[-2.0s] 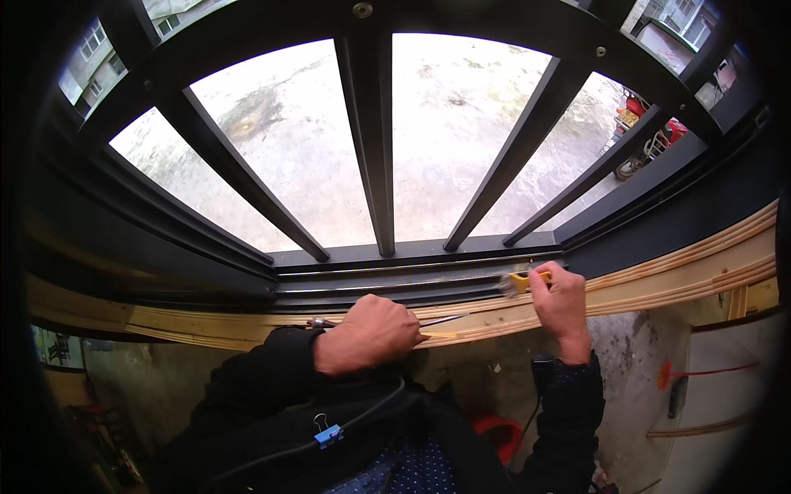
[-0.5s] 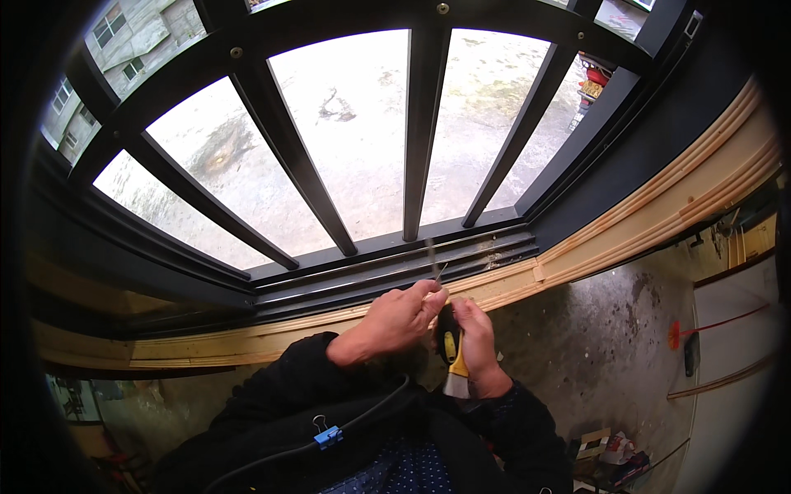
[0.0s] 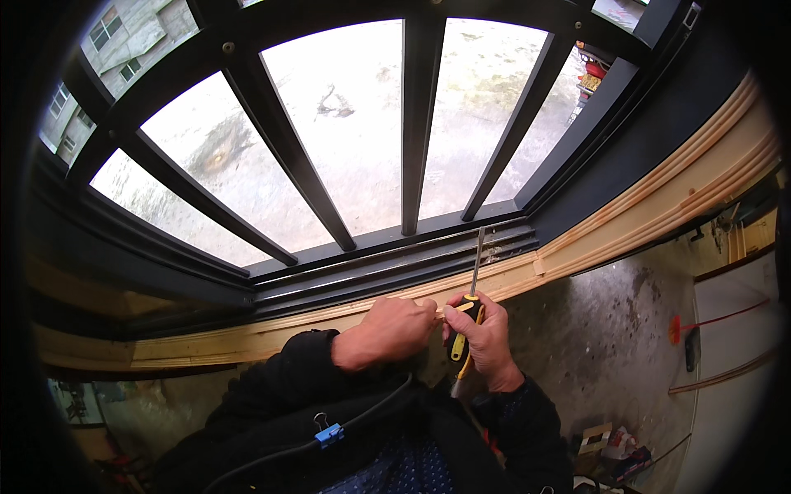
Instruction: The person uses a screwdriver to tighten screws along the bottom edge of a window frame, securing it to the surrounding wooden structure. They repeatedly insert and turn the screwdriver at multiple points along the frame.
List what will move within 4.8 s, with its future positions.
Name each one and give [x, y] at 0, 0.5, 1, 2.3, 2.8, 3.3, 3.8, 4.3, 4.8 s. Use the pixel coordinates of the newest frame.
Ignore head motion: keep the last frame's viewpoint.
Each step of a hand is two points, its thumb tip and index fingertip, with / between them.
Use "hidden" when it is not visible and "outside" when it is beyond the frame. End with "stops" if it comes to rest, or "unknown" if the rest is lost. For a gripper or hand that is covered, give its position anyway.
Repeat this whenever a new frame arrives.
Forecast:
black and yellow flathead screwdriver: [470, 304] [503, 302] [484, 296] [489, 299] [503, 307] [509, 307] [507, 308] [519, 302] [521, 297]
yellow-handled paintbrush: [465, 369] [494, 362] [475, 360] [469, 349] [499, 364] [515, 367] [516, 368] [532, 363] [542, 357]
thin brass scraper tool: [440, 314] [408, 310] [444, 292] [438, 323] [436, 277] [448, 272] [454, 270] [464, 275] [472, 275]
left hand: [436, 323]/[421, 319] [425, 301]/[421, 299] [428, 282]/[437, 294] [432, 334]/[423, 346] [425, 280]/[417, 292] [438, 274]/[433, 290] [436, 283]/[437, 276] [447, 306]/[448, 284] [454, 305]/[457, 283]
right hand: [449, 310]/[450, 305] [492, 297]/[487, 299] [480, 290]/[470, 291] [470, 294]/[470, 295] [497, 300]/[491, 294] [501, 310]/[496, 297] [502, 315]/[497, 300] [517, 309]/[520, 305] [527, 306]/[527, 305]

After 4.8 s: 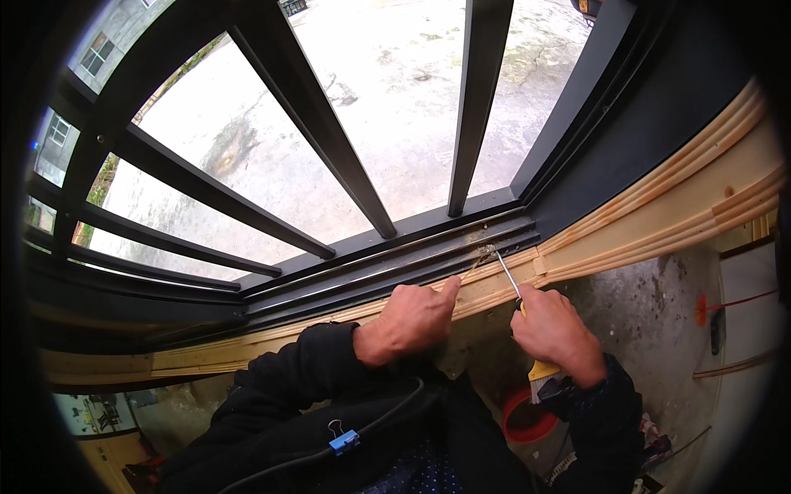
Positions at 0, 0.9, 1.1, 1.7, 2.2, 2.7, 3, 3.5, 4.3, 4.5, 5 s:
black and yellow flathead screwdriver: [519, 300] [527, 316] [529, 302] [547, 318] [479, 339] [463, 330] [448, 331] [453, 335] [465, 322] [484, 309] [498, 308]
yellow-handled paintbrush: [541, 368] [544, 383] [546, 369] [559, 386] [500, 396] [469, 393] [454, 393] [454, 395] [444, 377] [453, 361] [484, 366]
thin brass scraper tool: [465, 275] [448, 276] [460, 274] [454, 302] [446, 339] [432, 307] [416, 296] [427, 295] [411, 346] [422, 321] [425, 284]
left hand: [444, 309]/[448, 284] [423, 309]/[432, 285] [436, 305]/[443, 282] [430, 326]/[442, 305] [440, 332]/[441, 330] [445, 320]/[451, 319] [428, 310]/[434, 319] [432, 312]/[422, 328] [413, 354]/[397, 360] [413, 333]/[411, 343] [408, 288]/[405, 301]
right hand: [525, 311]/[527, 307] [527, 324]/[531, 319] [533, 310]/[536, 306] [539, 326]/[540, 311] [461, 352]/[465, 344] [442, 334]/[444, 327] [428, 331]/[430, 326] [435, 330]/[437, 332] [441, 318]/[454, 307] [457, 304]/[471, 296] [487, 299]/[485, 294]

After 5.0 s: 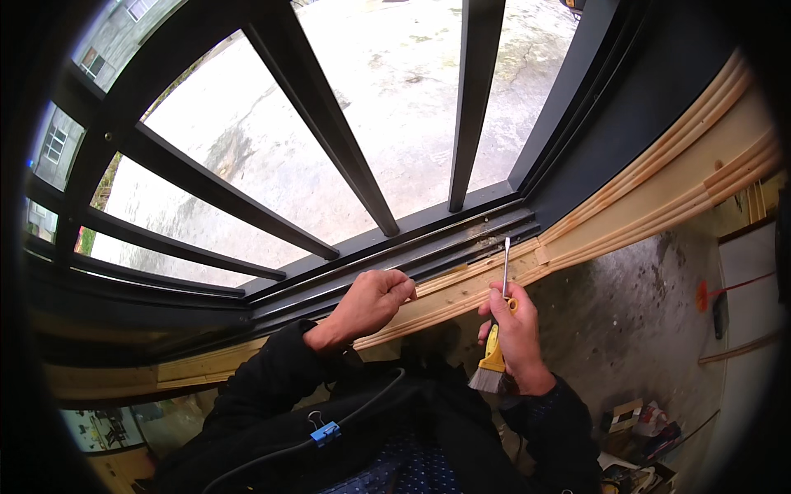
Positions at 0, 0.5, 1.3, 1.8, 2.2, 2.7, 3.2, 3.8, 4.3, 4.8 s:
black and yellow flathead screwdriver: [503, 300] [529, 295] [530, 286] [536, 292] [541, 304] [559, 330] [524, 335] [528, 329] stops
yellow-handled paintbrush: [493, 358] [533, 356] [551, 346] [551, 356] [548, 367] [556, 390] [529, 395] stops
thin brass scraper tool: [430, 280] [444, 268] [471, 255] [474, 254] [475, 254] [474, 307] [429, 274] [475, 253] [485, 250] [492, 245]
left hand: [414, 284]/[411, 298] [427, 276]/[424, 289] [461, 261]/[458, 273] [462, 259]/[462, 277] [465, 259]/[466, 278] [459, 309]/[455, 311] [415, 275]/[409, 287] [465, 256]/[457, 268] [475, 251]/[468, 264] [480, 248]/[471, 266]
right hand: [492, 292]/[490, 287] [517, 298]/[521, 284] [527, 289]/[529, 294] [531, 296]/[527, 291] [532, 306]/[530, 294] [548, 330]/[547, 316] [515, 340]/[514, 326] [518, 333]/[517, 319] stops

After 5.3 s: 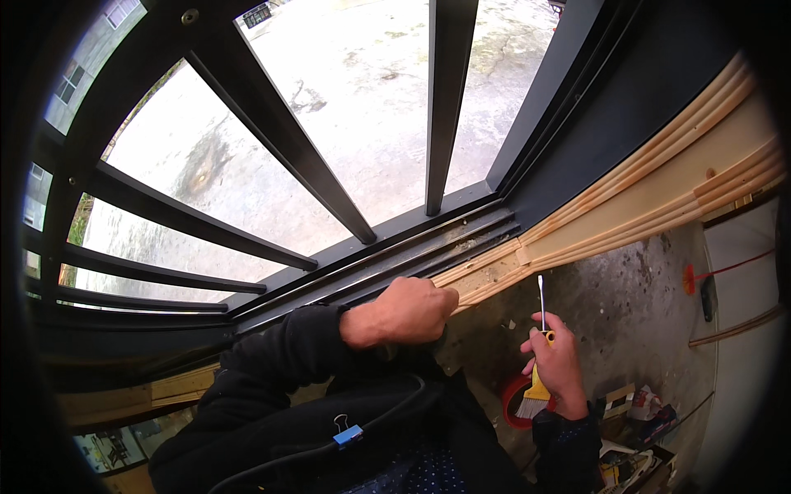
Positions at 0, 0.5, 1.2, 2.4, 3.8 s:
black and yellow flathead screwdriver: [544, 330] [521, 330] [520, 322] [526, 327] [522, 331]
thin brass scraper tool: [446, 262] [420, 276] [479, 245] [474, 248] [470, 247]
left hand: [439, 312]/[438, 313] [406, 279]/[401, 289] [463, 252]/[453, 266] [465, 262]/[459, 277] [453, 260]/[448, 273]
right hand: [533, 331]/[532, 317] [513, 334]/[510, 319] [511, 325]/[510, 310] [516, 329]/[515, 315] [511, 335]/[510, 320]

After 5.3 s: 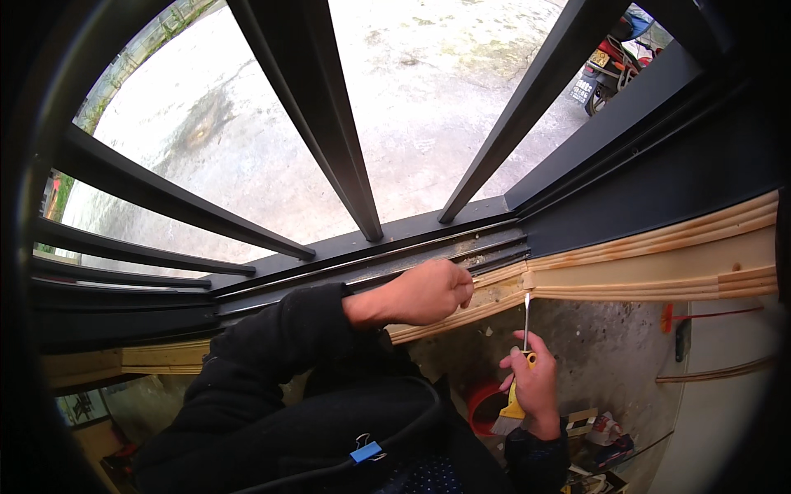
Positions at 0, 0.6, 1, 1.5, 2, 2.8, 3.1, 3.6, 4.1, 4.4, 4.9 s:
thin brass scraper tool: [482, 283] [436, 285] [453, 276] [492, 264] [496, 264] [479, 288] [474, 270] [496, 254] [498, 257] [489, 264] [430, 287]
left hand: [467, 292]/[458, 304] [425, 295]/[415, 304] [440, 282]/[427, 293] [480, 271]/[471, 280] [484, 271]/[479, 285] [455, 309]/[447, 314] [456, 274]/[444, 283] [481, 262]/[475, 274] [487, 263]/[478, 278] [476, 265]/[466, 281] [413, 299]/[404, 306]

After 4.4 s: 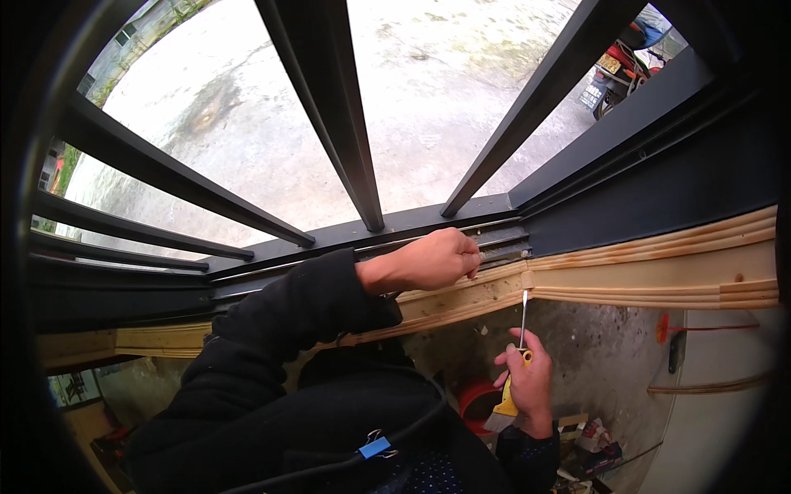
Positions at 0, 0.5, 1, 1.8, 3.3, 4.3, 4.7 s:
black and yellow flathead screwdriver: [522, 347] [521, 344] [509, 337] [516, 331] [514, 338] [518, 339] [508, 299]
yellow-handled paintbrush: [507, 404] [506, 401] [500, 396] [504, 391] [501, 397] [502, 397] [501, 365]
thin brass scraper tool: [489, 261] [428, 280] [441, 257] [462, 262] [475, 254] [424, 246] [440, 239]
left hand: [475, 262]/[465, 277] [410, 292]/[401, 298] [422, 267]/[411, 277] [446, 272]/[438, 282] [460, 260]/[449, 271] [406, 255]/[395, 266] [424, 243]/[412, 258]
right hand: [510, 347]/[511, 331] [509, 343]/[511, 326] [497, 338]/[498, 321] [505, 332]/[506, 315] [502, 339]/[503, 322] [505, 339]/[507, 322] [497, 301]/[497, 289]

